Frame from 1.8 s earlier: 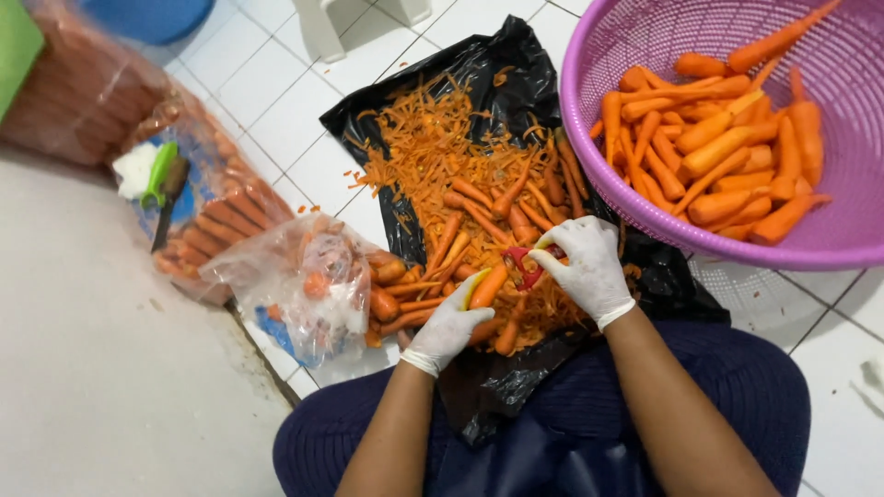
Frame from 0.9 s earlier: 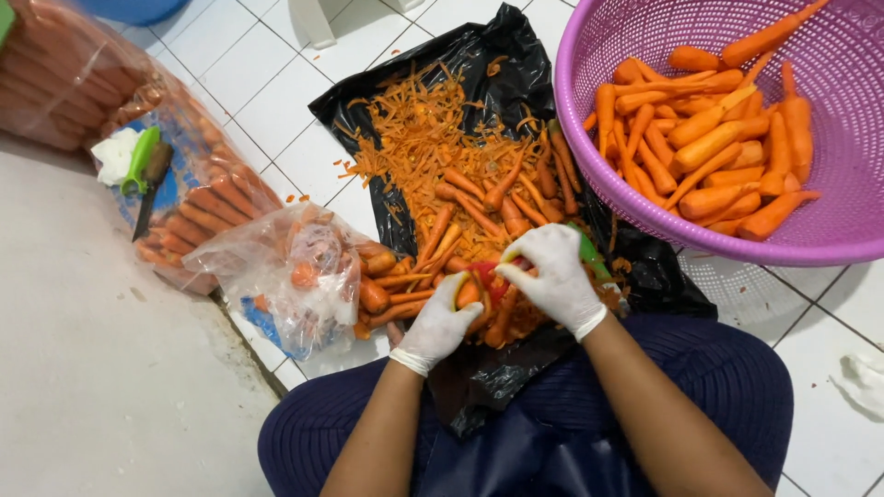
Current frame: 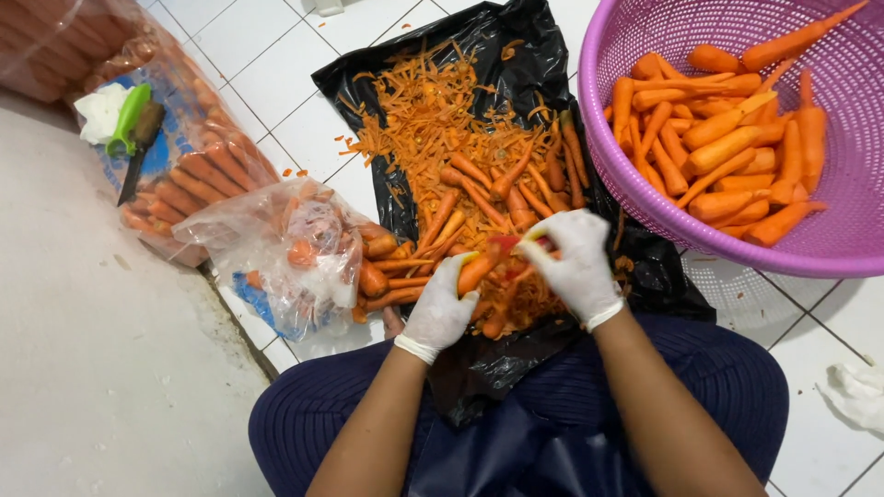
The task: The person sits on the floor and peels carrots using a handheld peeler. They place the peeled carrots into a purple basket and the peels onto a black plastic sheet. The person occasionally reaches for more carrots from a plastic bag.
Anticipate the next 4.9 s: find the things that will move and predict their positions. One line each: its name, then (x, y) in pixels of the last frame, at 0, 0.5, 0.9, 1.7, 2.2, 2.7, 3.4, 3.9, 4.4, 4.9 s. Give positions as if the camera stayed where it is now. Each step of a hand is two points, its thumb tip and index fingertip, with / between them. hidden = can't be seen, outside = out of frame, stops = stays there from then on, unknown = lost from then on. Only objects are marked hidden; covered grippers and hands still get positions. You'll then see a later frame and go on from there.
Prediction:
orange carrot: (474, 272) (479, 261) (480, 263) (470, 260) (479, 263) (451, 248) (467, 255) (483, 287) (481, 278) (481, 278)
red handheld peeler: (511, 254) (538, 242) (546, 236) (521, 249) (532, 251) (541, 243) (549, 236) (515, 261) stops
left hand: (481, 290)/(476, 253) (478, 281)/(472, 247) (479, 283)/(473, 247) (472, 279)/(461, 253) (475, 282)/(472, 254) (457, 267)/(444, 242) (471, 270)/(456, 247) (501, 295)/(497, 268) (497, 291)/(488, 275) (488, 292)/(481, 278)
right hand: (519, 244)/(528, 244) (545, 233)/(551, 231) (552, 230)/(559, 226) (533, 240)/(538, 239) (539, 239)/(550, 238) (547, 235)/(556, 233) (557, 227)/(565, 229) (526, 245)/(527, 247) (520, 244)/(539, 248) (509, 251)/(535, 248)

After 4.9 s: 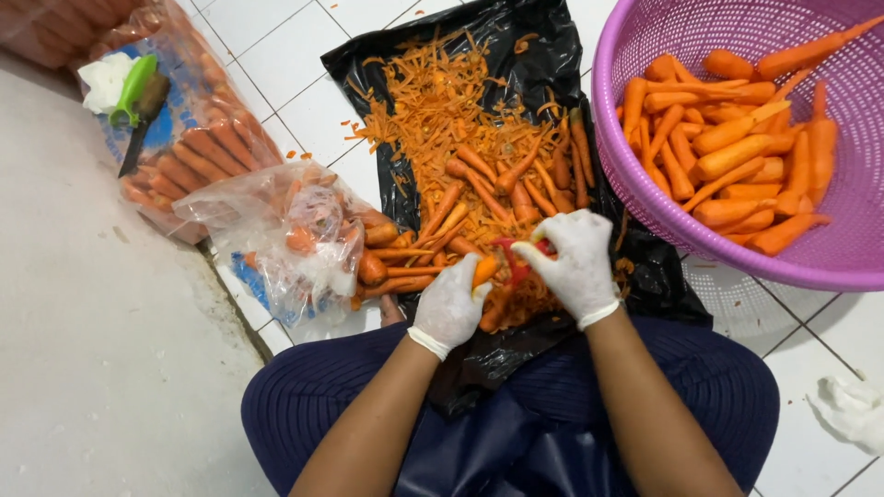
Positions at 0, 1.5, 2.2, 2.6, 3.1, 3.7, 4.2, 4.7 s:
orange carrot: (482, 272) (477, 255) (481, 281) (482, 268) (478, 268) (483, 262) stops
red handheld peeler: (517, 258) (535, 261) (507, 267) (531, 248) (515, 258) (533, 242) (542, 237) (547, 236)
left hand: (488, 286)/(481, 272) (483, 259)/(471, 245) (489, 290)/(482, 276) (489, 292)/(489, 275) (485, 287)/(479, 270) (482, 276)/(487, 270) (474, 269)/(480, 265) (470, 261)/(485, 250)
right hand: (511, 247)/(538, 245) (531, 237)/(521, 245) (507, 262)/(531, 252) (523, 245)/(546, 242) (513, 253)/(536, 248) (530, 241)/(555, 238) (543, 231)/(564, 229) (543, 232)/(567, 231)

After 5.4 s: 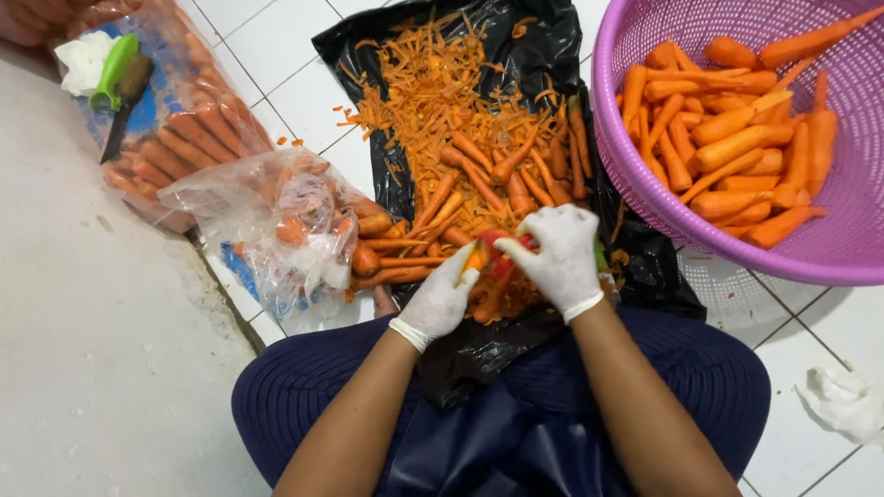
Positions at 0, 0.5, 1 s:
red handheld peeler: (501, 251) (513, 250) (525, 244)
left hand: (478, 269)/(478, 239) (479, 273)/(491, 261) (488, 294)/(486, 256)
right hand: (498, 243)/(525, 238) (514, 239)/(531, 246) (521, 236)/(537, 240)

